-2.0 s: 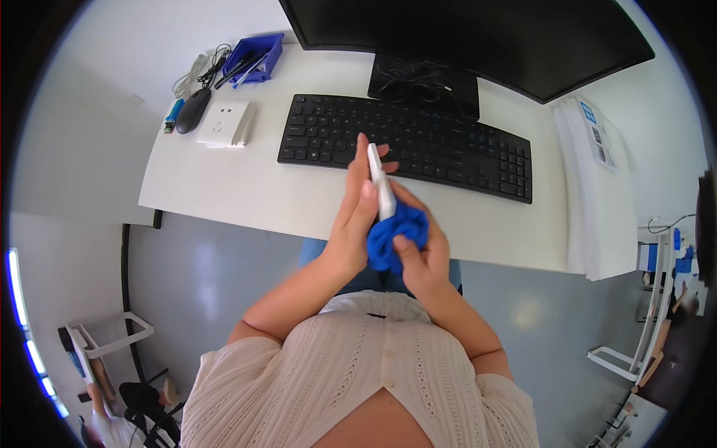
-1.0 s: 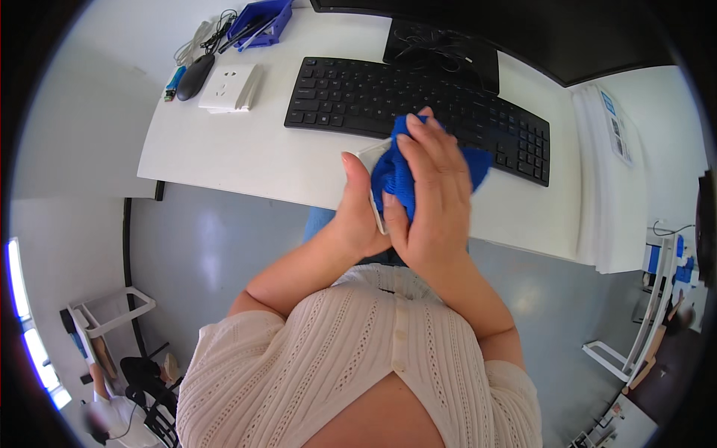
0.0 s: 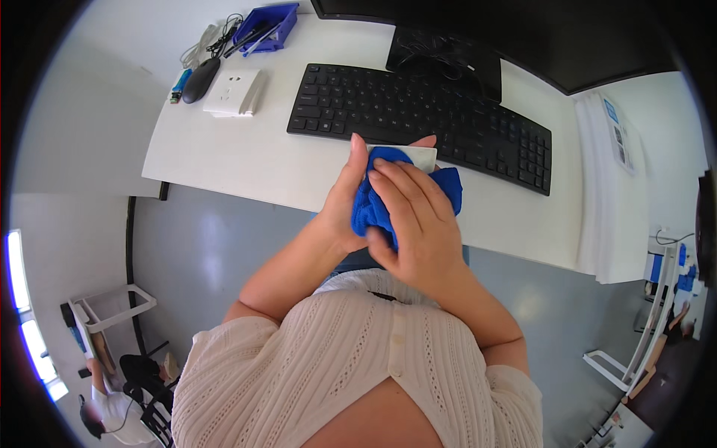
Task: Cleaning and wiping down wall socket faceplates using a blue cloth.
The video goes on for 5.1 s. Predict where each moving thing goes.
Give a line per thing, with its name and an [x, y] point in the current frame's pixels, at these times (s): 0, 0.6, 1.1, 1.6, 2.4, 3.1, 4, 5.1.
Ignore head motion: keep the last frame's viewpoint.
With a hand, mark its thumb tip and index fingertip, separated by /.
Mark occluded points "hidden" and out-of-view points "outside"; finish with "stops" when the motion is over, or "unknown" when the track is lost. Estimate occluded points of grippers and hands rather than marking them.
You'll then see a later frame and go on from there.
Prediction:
white socket faceplate: [403, 174] [392, 187] [390, 182] [389, 186] [392, 194] [392, 216] [399, 205] [384, 181]
blue cleaning cloth: [392, 196] [397, 227] [385, 229] [470, 210] [448, 197] [425, 197] [429, 200] [422, 206]
left hand: [347, 134]/[431, 145] [346, 126]/[431, 142] [356, 121]/[432, 143] [371, 119]/[439, 160] [382, 123]/[440, 167] [379, 142]/[426, 183] [383, 137]/[444, 170] [334, 138]/[407, 138]
right hand: [383, 221]/[383, 177] [403, 251]/[386, 228] [388, 241]/[372, 220] [478, 219]/[475, 199] [461, 220]/[448, 191] [408, 221]/[403, 207] [415, 218]/[411, 203] [409, 219]/[414, 211]

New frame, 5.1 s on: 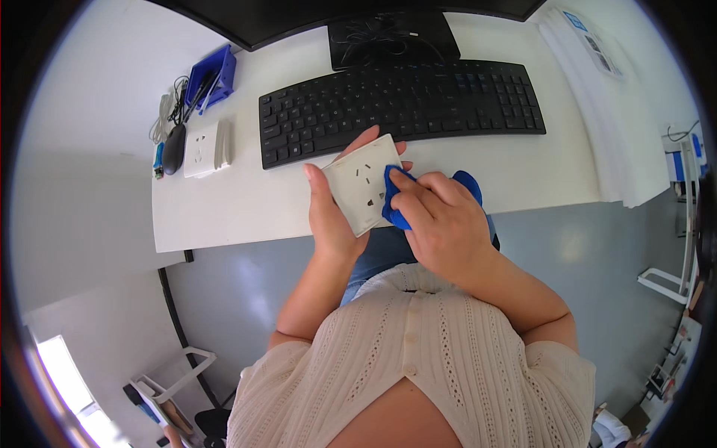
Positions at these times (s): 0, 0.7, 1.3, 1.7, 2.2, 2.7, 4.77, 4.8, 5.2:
white socket faceplate: [367, 185] [347, 182] [351, 181] [358, 178] [356, 175] [367, 175] hidden hidden [392, 161]
blue cleaning cloth: [414, 196] [403, 201] [388, 203] [378, 228] [387, 215] [408, 202] [415, 154] [417, 154] [476, 136]
left hand: [301, 164]/[376, 133] [274, 171]/[354, 124] [267, 157]/[354, 117] [283, 156]/[371, 122] [281, 142]/[364, 116] [303, 139]/[375, 124] [317, 200]/[394, 171] [323, 206]/[395, 172] [367, 180]/[377, 145]
right hand: [406, 213]/[407, 204] [400, 220]/[396, 203] [406, 224]/[383, 201] [385, 249]/[362, 239] [397, 238]/[372, 225] [403, 211]/[388, 206] [343, 215]/[343, 139] [346, 203]/[349, 127] [497, 87]/[458, 82]

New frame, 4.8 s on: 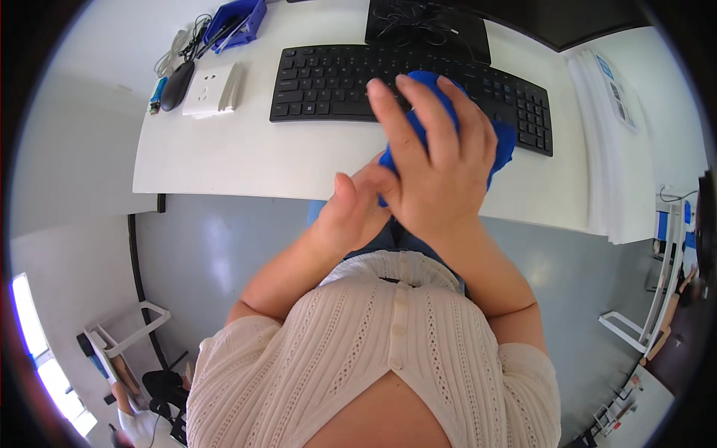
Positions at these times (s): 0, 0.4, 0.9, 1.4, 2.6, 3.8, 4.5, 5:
white socket faceplate: hidden [411, 138] [427, 137] [421, 127] [404, 128] [405, 130] [398, 130] [395, 125]
blue cleaning cloth: [446, 134] [489, 138] [467, 109] [462, 128] [387, 162] [410, 155] [410, 142] [411, 133]
left hand: [334, 165]/[413, 149] [382, 150]/[399, 119] [400, 160]/[419, 124] [401, 139]/[380, 81] [350, 129]/[397, 122] [358, 122]/[399, 111] [349, 123]/[393, 107] [350, 122]/[389, 103]
right hand: [362, 166]/[382, 91] [520, 98]/[485, 83] [466, 124]/[473, 100] [452, 141]/[444, 119] [399, 193]/[389, 136] [412, 185]/[426, 130] [415, 166]/[428, 115] [407, 150]/[432, 109]

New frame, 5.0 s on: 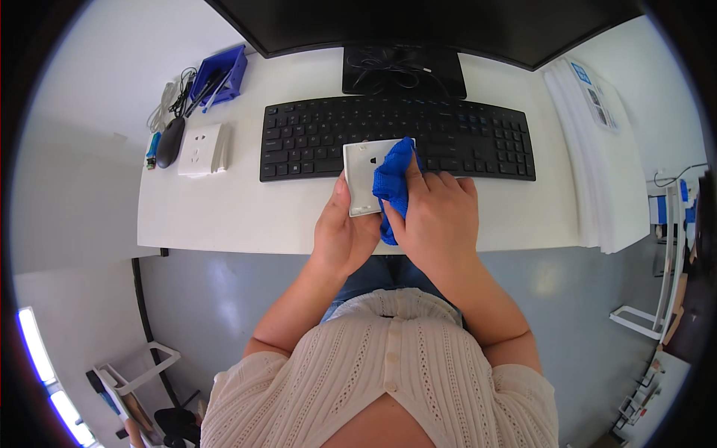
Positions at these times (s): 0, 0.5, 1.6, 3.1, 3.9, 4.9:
white socket faceplate: [378, 177] [375, 176] [378, 171] [393, 208] [393, 211] [385, 221]
blue cleaning cloth: [393, 183] [373, 219] [368, 225] [402, 233] [387, 223] [387, 212]
left hand: [335, 180]/[370, 155] [330, 176]/[376, 158] [329, 174]/[377, 157] [353, 153]/[418, 181] [355, 154]/[415, 179] [357, 157]/[418, 193]
right hand: [391, 200]/[411, 157] [376, 247]/[385, 194] [383, 250]/[376, 201] [410, 236]/[377, 215] [405, 245]/[373, 214] [402, 233]/[374, 201]

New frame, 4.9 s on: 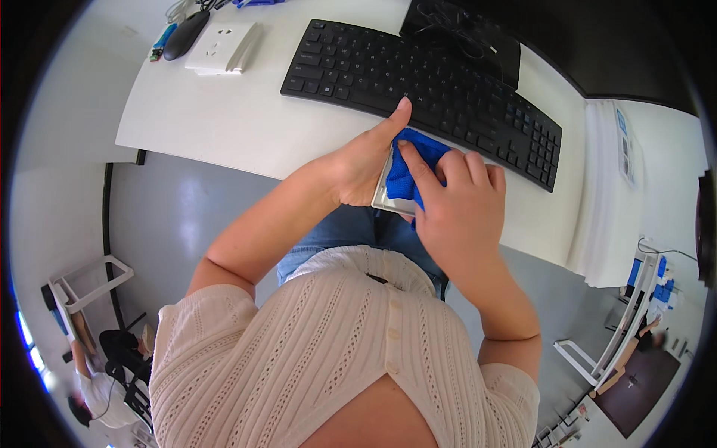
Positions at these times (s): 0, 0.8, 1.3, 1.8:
blue cleaning cloth: [416, 168] [418, 211] [414, 214] [440, 235]
right hand: [422, 195]/[408, 152] [427, 230]/[413, 211] [409, 228]/[398, 202] [434, 245]/[433, 231]

